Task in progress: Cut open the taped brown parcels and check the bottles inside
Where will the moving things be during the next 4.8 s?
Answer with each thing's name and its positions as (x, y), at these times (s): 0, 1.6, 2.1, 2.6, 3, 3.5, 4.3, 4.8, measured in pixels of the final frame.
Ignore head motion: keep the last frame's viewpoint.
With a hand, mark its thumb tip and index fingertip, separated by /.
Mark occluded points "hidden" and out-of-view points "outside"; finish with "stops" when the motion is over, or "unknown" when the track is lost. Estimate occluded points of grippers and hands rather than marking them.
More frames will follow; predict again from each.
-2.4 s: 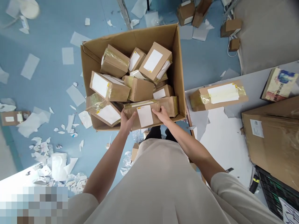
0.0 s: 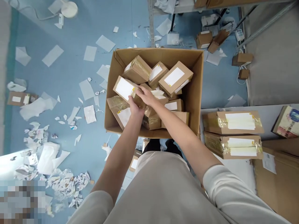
small taped brown parcel with white labels: (129, 91) (232, 189) (229, 188) (220, 179) (228, 184) stops
right hand: (134, 92)/(136, 86) (242, 223)/(253, 220) (237, 213)/(239, 209) (220, 199)/(229, 200) (231, 206)/(228, 199) (220, 203)/(224, 198) (237, 211)/(230, 200) (225, 201)/(229, 198)

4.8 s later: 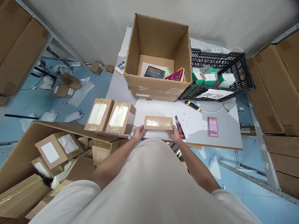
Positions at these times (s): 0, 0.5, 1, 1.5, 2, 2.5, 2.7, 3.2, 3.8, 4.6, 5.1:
red and black utility knife: (180, 128) (180, 128) (180, 128) (180, 128) (177, 123) (174, 115) (159, 119) (158, 118) (160, 119) (184, 126) (179, 127)
left hand: (148, 129)/(147, 125) (146, 122)/(147, 124) (147, 131)/(145, 124) (147, 124)/(147, 122) (150, 123)/(147, 120) (150, 123)/(145, 120) (150, 123)/(146, 120) (150, 123)/(146, 120) (149, 122)/(146, 120) (150, 122)/(147, 121) (157, 128)/(157, 112)
right hand: (168, 131)/(169, 126) (171, 124)/(169, 125) (170, 133)/(172, 125) (171, 126)/(170, 124) (176, 124)/(177, 124) (176, 122)/(175, 113) (167, 122)/(158, 117) (164, 121)/(156, 118) (167, 121)/(159, 119) (196, 130)/(185, 125) (180, 131)/(181, 127)

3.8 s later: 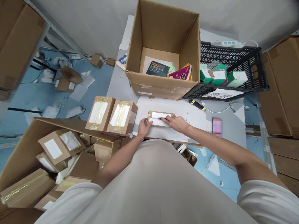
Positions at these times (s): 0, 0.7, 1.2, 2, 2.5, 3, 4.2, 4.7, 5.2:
red and black utility knife: (163, 119) (188, 126) (183, 128) (183, 129) (184, 138) (183, 131) (182, 131) (174, 124) (177, 131)
left hand: (151, 122)/(147, 120) (152, 122)/(149, 121) (159, 129)/(159, 111) (161, 128)/(160, 112) (161, 128)/(160, 112) (161, 128)/(160, 112) (164, 125)/(154, 111) (158, 128)/(156, 121) (160, 111)/(159, 107)
right hand: (170, 122)/(162, 119) (200, 132)/(189, 126) (183, 133)/(184, 127) (184, 137)/(183, 129) (185, 145)/(183, 137) (183, 136)/(184, 129) (181, 133)/(184, 129) (173, 125)/(175, 122) (176, 131)/(176, 131)

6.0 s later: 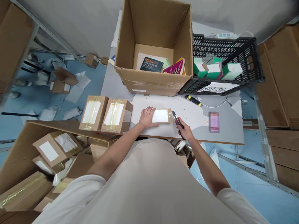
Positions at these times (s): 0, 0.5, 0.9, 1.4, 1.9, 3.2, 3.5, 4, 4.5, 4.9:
red and black utility knife: (178, 123) (179, 122) (178, 127) (180, 123) (178, 120) (177, 113) (165, 114) (156, 114) (156, 115) (170, 118)
left hand: (158, 126)/(155, 109) (157, 124)/(155, 109) (157, 124)/(156, 109) (153, 128)/(143, 109) (148, 117)/(148, 117) (150, 120)/(148, 114) (151, 123)/(156, 120) stops
right hand: (178, 126)/(178, 118) (180, 126)/(178, 117) (179, 133)/(178, 124) (174, 126)/(177, 122) (172, 121)/(176, 123) (172, 116)/(175, 117) (167, 117)/(166, 113) (159, 117)/(157, 113) (161, 116)/(159, 115) (178, 121)/(173, 119)

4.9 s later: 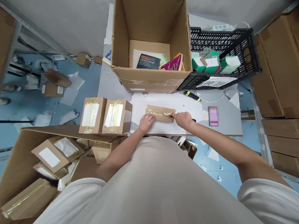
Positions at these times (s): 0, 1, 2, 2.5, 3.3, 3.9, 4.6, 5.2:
red and black utility knife: (171, 115) (159, 113) (164, 112) (174, 116) (180, 120) (177, 122) (178, 128) (178, 124)
left hand: (153, 119)/(157, 118) (153, 120)/(157, 118) (154, 120)/(156, 118) (153, 120)/(156, 119) (158, 124)/(159, 107) (161, 122)/(160, 107) (161, 121)/(160, 107) (154, 123)/(154, 116)
right hand: (179, 118)/(174, 116) (160, 114)/(160, 113) (167, 114)/(164, 114) (181, 119)/(177, 117) (181, 127)/(182, 117) (179, 131)/(178, 120) (179, 136)/(179, 126) unknown

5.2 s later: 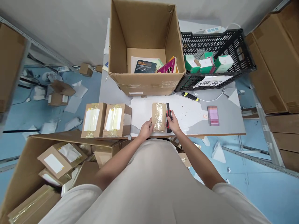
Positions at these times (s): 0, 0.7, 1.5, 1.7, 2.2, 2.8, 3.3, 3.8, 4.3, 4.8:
red and black utility knife: (176, 124) (176, 120) (170, 115) (168, 116) (174, 124) (174, 116) (173, 123) stops
left hand: (153, 125)/(152, 118) (148, 111)/(145, 108) (157, 123)/(151, 109) (157, 122)/(151, 109) (157, 122)/(151, 108) (156, 129)/(155, 119) (156, 132)/(155, 119) (147, 125)/(146, 111) (143, 124)/(146, 112) (150, 121)/(152, 120)

